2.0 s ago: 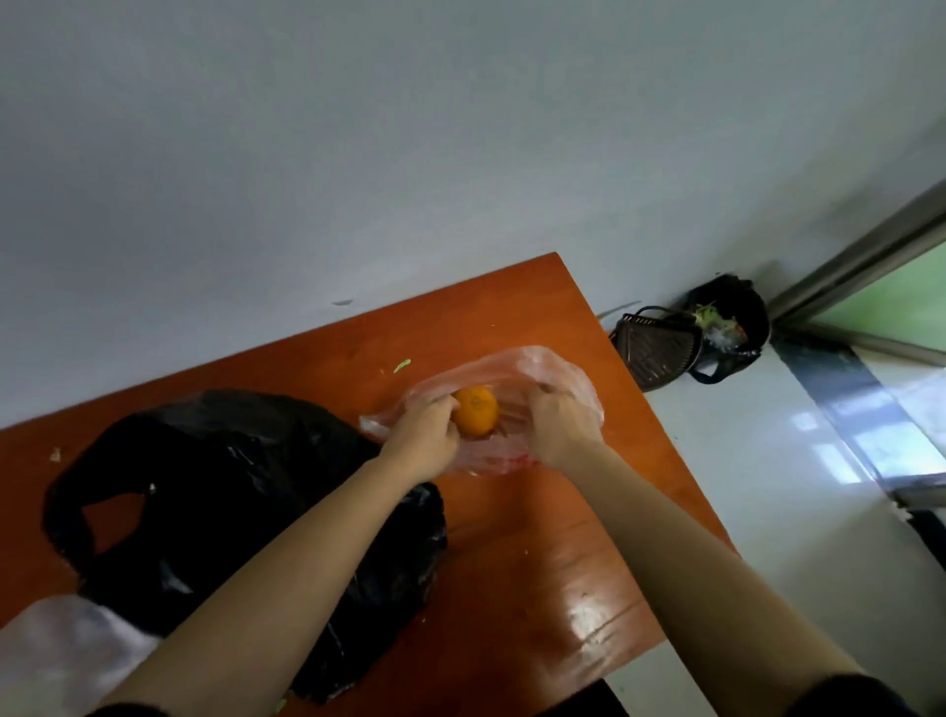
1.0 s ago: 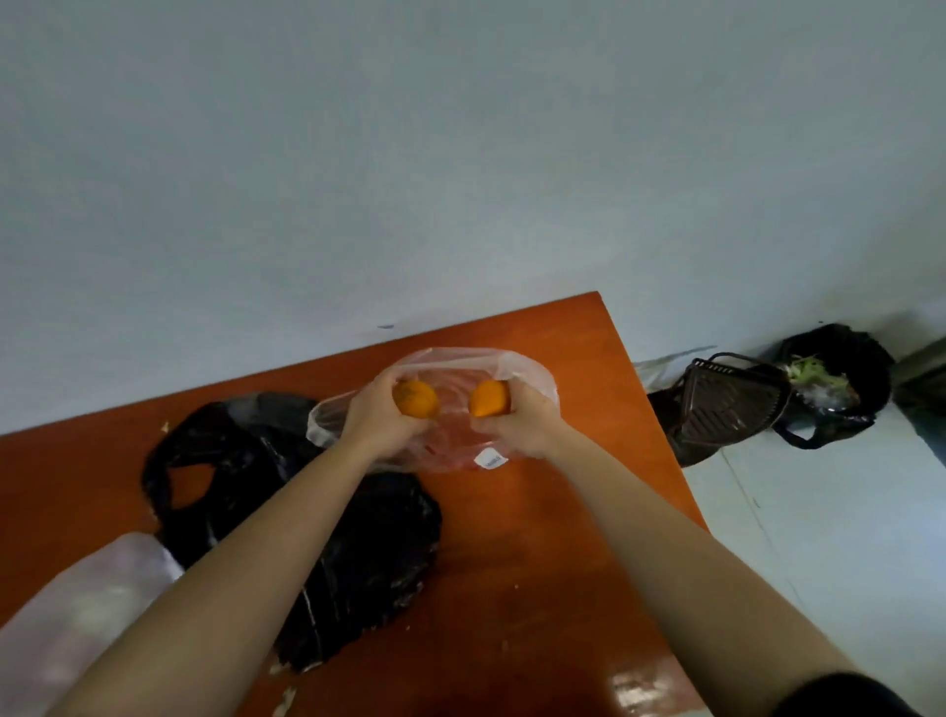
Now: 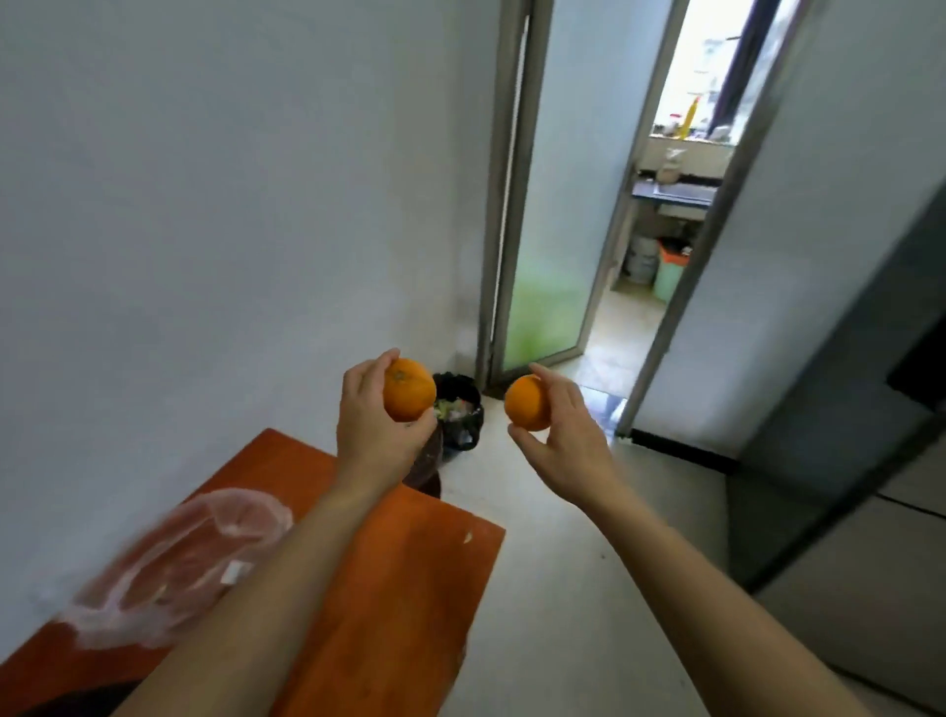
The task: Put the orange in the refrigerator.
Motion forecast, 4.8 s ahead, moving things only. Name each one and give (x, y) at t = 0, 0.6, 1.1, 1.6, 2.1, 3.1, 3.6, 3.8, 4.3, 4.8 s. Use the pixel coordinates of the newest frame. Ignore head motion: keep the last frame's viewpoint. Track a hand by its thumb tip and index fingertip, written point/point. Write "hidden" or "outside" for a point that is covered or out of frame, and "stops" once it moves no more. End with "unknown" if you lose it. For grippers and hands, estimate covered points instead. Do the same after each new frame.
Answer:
orange: (406, 389) outside outside outside outside outside stops
orange: (529, 402) outside outside outside outside outside stops
left hand: (434, 411)/(398, 351) outside outside outside outside outside outside outside outside outside
right hand: (509, 426)/(534, 366) outside outside outside outside outside outside outside outside outside

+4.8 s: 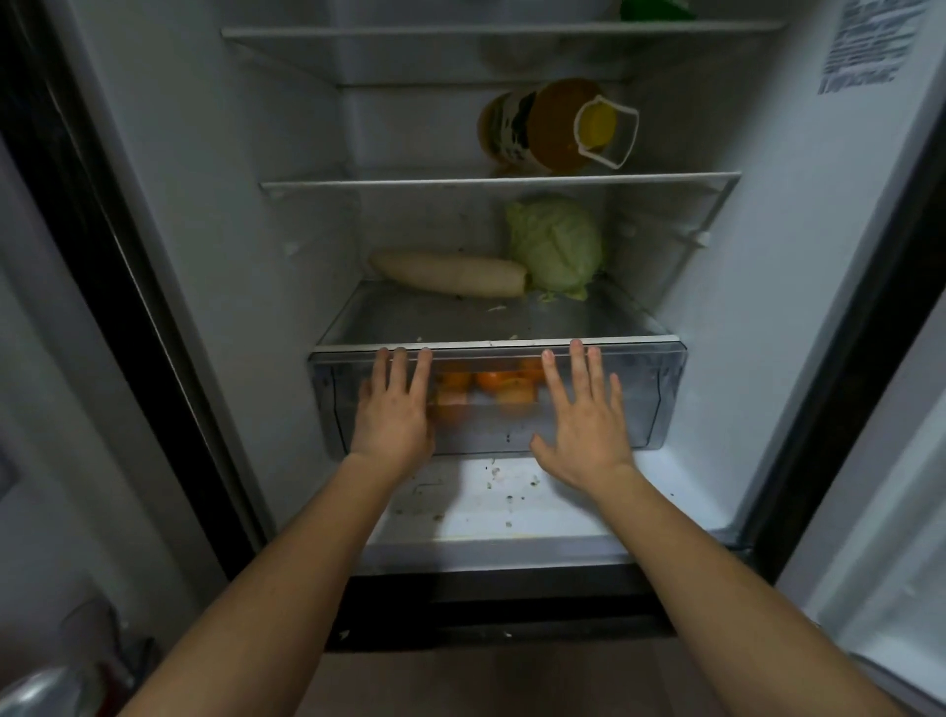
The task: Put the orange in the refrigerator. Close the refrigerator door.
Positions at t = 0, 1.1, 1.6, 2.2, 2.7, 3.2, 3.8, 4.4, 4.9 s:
clear refrigerator drawer: (497, 399) (453, 414) stops
refrigerator door with one paper sheet: (887, 532) (887, 532) outside outside outside (898, 378) (821, 368) (833, 374) (833, 374)
refrigerator door with can racks and torn papers: (67, 488) (67, 488) (67, 488) (67, 488) (67, 488) (67, 488) (67, 488) (67, 488) outside
left hand: (429, 418)/(419, 343) outside outside outside/(909, 509) outside/(729, 608) (701, 566)/(575, 440) (592, 452)/(538, 408) outside unknown
right hand: (528, 429)/(553, 349) outside outside outside outside (672, 656)/(723, 573) (614, 592)/(637, 515) outside/(264, 582) outside

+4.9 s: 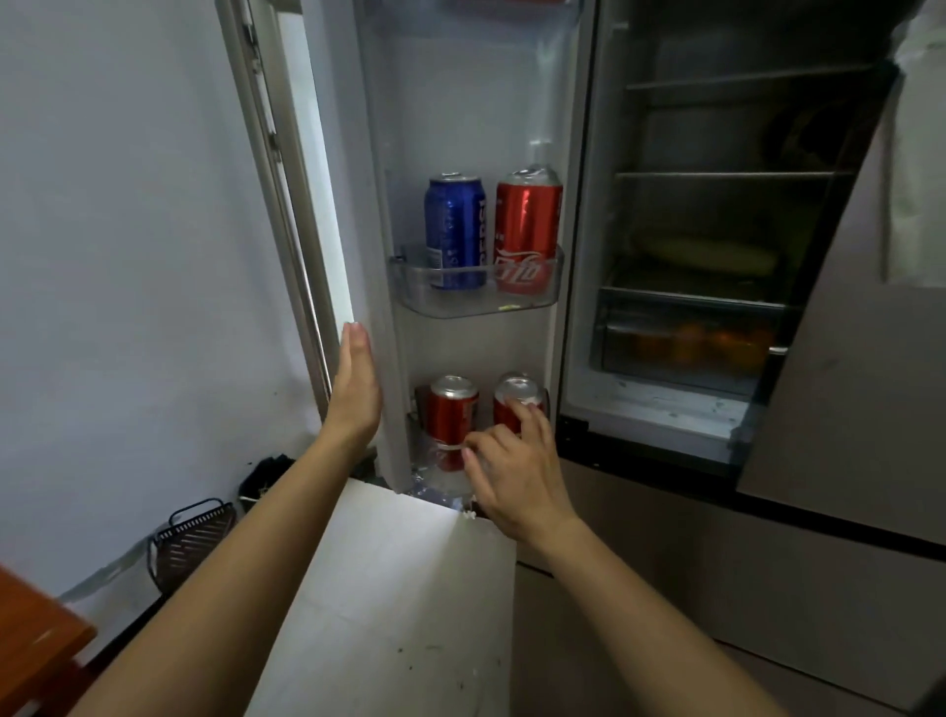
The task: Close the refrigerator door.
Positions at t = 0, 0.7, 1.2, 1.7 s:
refrigerator door with can racks and torn papers: (451, 251) (503, 271) (620, 263) (618, 247)
left hand: (360, 321)/(352, 319) (452, 314)/(471, 341) (710, 363)/(647, 307) (721, 403)/(725, 335)
right hand: (470, 453)/(471, 446) (609, 481)/(623, 436) (732, 483)/(754, 439) (808, 422)/(847, 380)

